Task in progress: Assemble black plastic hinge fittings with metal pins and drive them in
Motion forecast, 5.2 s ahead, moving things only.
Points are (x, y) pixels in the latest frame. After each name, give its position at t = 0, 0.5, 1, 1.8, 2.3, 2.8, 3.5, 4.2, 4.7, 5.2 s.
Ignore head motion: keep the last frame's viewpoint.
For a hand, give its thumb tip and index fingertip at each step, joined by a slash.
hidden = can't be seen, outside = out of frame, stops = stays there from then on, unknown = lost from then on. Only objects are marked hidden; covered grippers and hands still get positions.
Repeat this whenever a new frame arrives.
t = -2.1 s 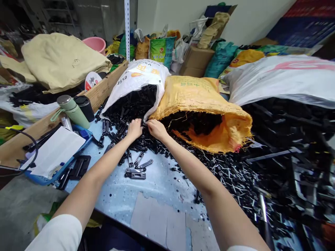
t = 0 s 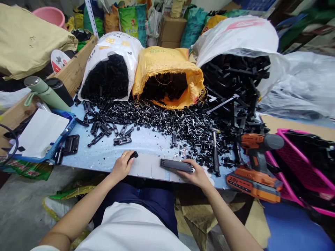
black plastic hinge body: (177, 166) (157, 162) (155, 160) (149, 158) (151, 160) (147, 157) (140, 158) (140, 158) (140, 158) (143, 156)
short black hinge link: (133, 156) (147, 155) (148, 153) (147, 161) (146, 165) (142, 166) hidden hidden hidden (138, 164)
long black hinge arm: hidden hidden hidden hidden hidden (208, 108) (164, 158) (158, 166) (157, 164) (158, 161)
left hand: (133, 159)/(136, 151) (148, 157)/(151, 148) (148, 154)/(151, 145) (144, 156)/(148, 145) (148, 157)/(155, 154) (144, 156)/(151, 152) (153, 153)/(151, 150) (155, 172)/(154, 157) (153, 169)/(152, 158) (140, 129)/(143, 130)
right hand: (179, 170)/(180, 161) (157, 155)/(153, 145) (154, 158)/(153, 144) (179, 125)/(177, 122) (193, 84)/(193, 87) (203, 113)/(215, 114) (162, 171)/(162, 169) (160, 169)/(163, 166) (162, 166)/(163, 162) (156, 140)/(156, 137)

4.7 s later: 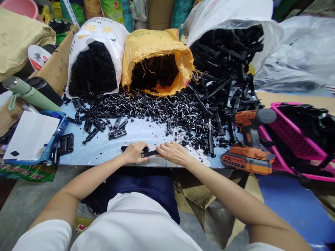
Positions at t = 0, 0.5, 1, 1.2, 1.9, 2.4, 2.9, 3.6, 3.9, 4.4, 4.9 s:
black plastic hinge body: (135, 149) (137, 147) (137, 147) (137, 147) (138, 145) (140, 146) (143, 148) (142, 146) (144, 147) (144, 155) (157, 175)
long black hinge arm: (153, 153) (154, 150) (154, 150) (154, 150) (154, 150) (154, 150) (156, 152) (154, 153) (156, 152) (154, 158) (166, 173)
left hand: (149, 158)/(147, 148) (133, 120)/(136, 121) (126, 144)/(125, 145) (125, 144)/(125, 145) (127, 141)/(127, 143) (129, 142)/(127, 142) (149, 158)/(149, 144) (139, 150)/(137, 140) (149, 156)/(148, 144) (144, 150)/(137, 152) (147, 181)/(160, 156)
right hand: (157, 154)/(158, 150) (150, 130)/(150, 127) (152, 141)/(153, 141) (152, 141)/(152, 141) (153, 144)/(152, 144) (153, 147)/(149, 146) (155, 154)/(150, 145) (155, 154)/(150, 145) (155, 154)/(150, 146) (157, 162)/(166, 156) (161, 148)/(151, 139)

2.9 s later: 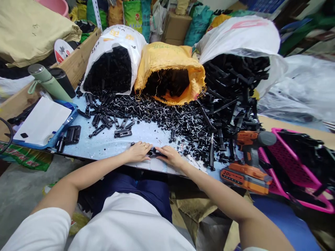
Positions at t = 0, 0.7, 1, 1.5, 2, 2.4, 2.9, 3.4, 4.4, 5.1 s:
black plastic hinge body: (147, 149) (146, 148) (148, 149) (149, 156) (164, 177) (148, 123) (143, 124) stops
long black hinge arm: (160, 155) (158, 156) (159, 155) (158, 160) (174, 174) hidden hidden hidden hidden hidden
black plastic hinge body: hidden hidden hidden hidden hidden hidden (156, 121) (153, 140) (153, 147) (158, 148)
short black hinge link: hidden hidden hidden hidden hidden hidden hidden (135, 137) (144, 139) (151, 139)
left hand: (152, 160)/(154, 146) (144, 150)/(144, 141) (153, 158)/(153, 147) (151, 152)/(142, 152) (156, 179)/(168, 158) (149, 122)/(146, 115) (126, 119)/(123, 118) (133, 140)/(133, 137) (146, 143)/(143, 139) (148, 144)/(151, 139)
right hand: (159, 157)/(155, 147) (158, 157)/(155, 148) (159, 158)/(154, 149) (162, 164)/(170, 160) (169, 151)/(161, 141) (144, 100)/(147, 96) (163, 131)/(163, 124) (154, 144)/(155, 135) (154, 136)/(149, 134) (153, 144)/(150, 134)

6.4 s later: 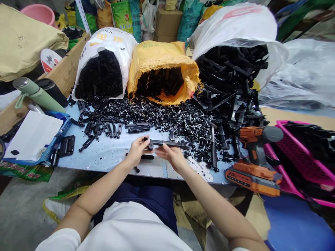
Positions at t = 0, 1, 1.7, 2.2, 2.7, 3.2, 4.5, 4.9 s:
black plastic hinge body: (142, 156) (138, 156) (148, 155) (148, 155) (147, 155) (148, 155) (140, 139) (135, 136)
long black hinge arm: (165, 144) (156, 165) (168, 163) (168, 163) (168, 163) (160, 163) hidden hidden
left hand: (148, 139)/(148, 137) (154, 171)/(151, 156) (163, 133)/(165, 135) (134, 145)/(136, 146) (136, 150)/(136, 152) (138, 154)/(141, 150) (141, 145)/(144, 137) (112, 107)/(111, 102)
right hand: (164, 146)/(159, 151) (159, 167)/(162, 164) (175, 151)/(173, 148) (179, 129)/(178, 128) (165, 151)/(165, 150) (159, 157)/(161, 157) (155, 96)/(157, 95) (152, 89)/(156, 89)

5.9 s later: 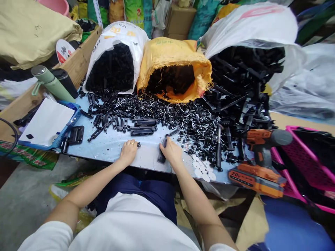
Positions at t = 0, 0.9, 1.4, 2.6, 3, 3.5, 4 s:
black plastic hinge body: (163, 151) (162, 146) (159, 153) (147, 149) (145, 149) (158, 151) (158, 151)
short black hinge link: (138, 145) (153, 143) (147, 148) hidden hidden (146, 159) (146, 159)
long black hinge arm: hidden hidden hidden (162, 160) (162, 155) (173, 161) (177, 162)
left hand: (137, 148)/(138, 143) (154, 146)/(157, 138) (148, 149)/(149, 139) (160, 166)/(159, 150) (157, 159)/(156, 150) (167, 125)/(168, 128) (152, 133)/(150, 133)
right hand: (161, 143)/(168, 138) (158, 150)/(156, 138) (168, 139)/(165, 132) (166, 163)/(169, 160) (166, 157)/(168, 154) (177, 162)/(178, 158) (181, 144)/(176, 139)

